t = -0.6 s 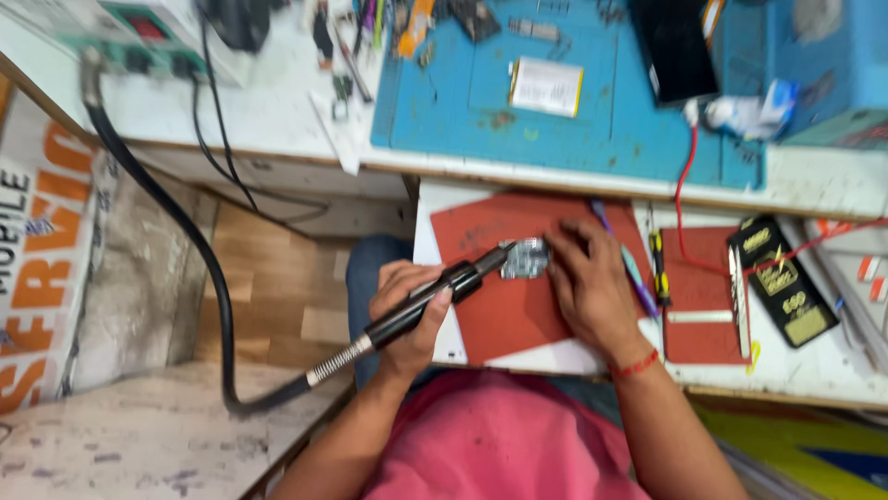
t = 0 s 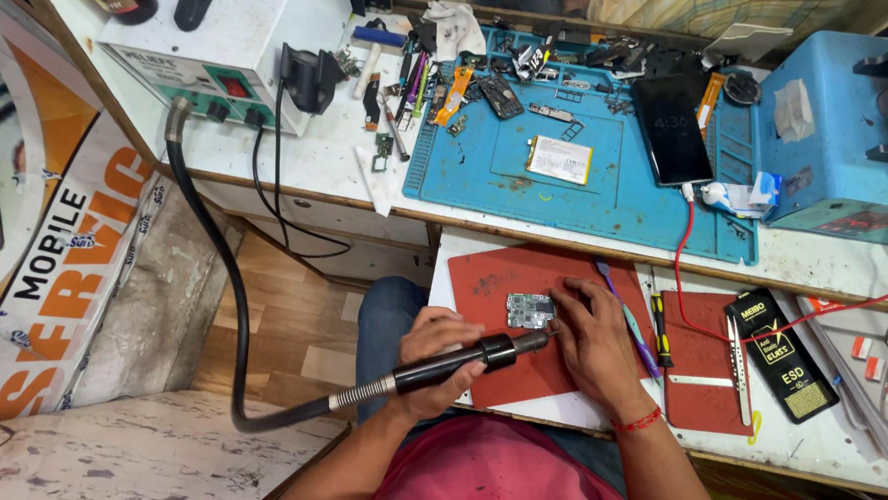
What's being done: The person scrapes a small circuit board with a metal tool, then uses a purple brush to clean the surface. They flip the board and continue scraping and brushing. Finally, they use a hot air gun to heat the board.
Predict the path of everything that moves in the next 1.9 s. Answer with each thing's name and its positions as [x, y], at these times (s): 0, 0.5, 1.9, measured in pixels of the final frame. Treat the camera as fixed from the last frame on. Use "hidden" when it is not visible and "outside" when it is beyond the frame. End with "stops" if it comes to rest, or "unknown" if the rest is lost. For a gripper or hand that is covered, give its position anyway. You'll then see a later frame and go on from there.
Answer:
black hot air gun handpiece: [455, 364] [436, 346] [460, 354]

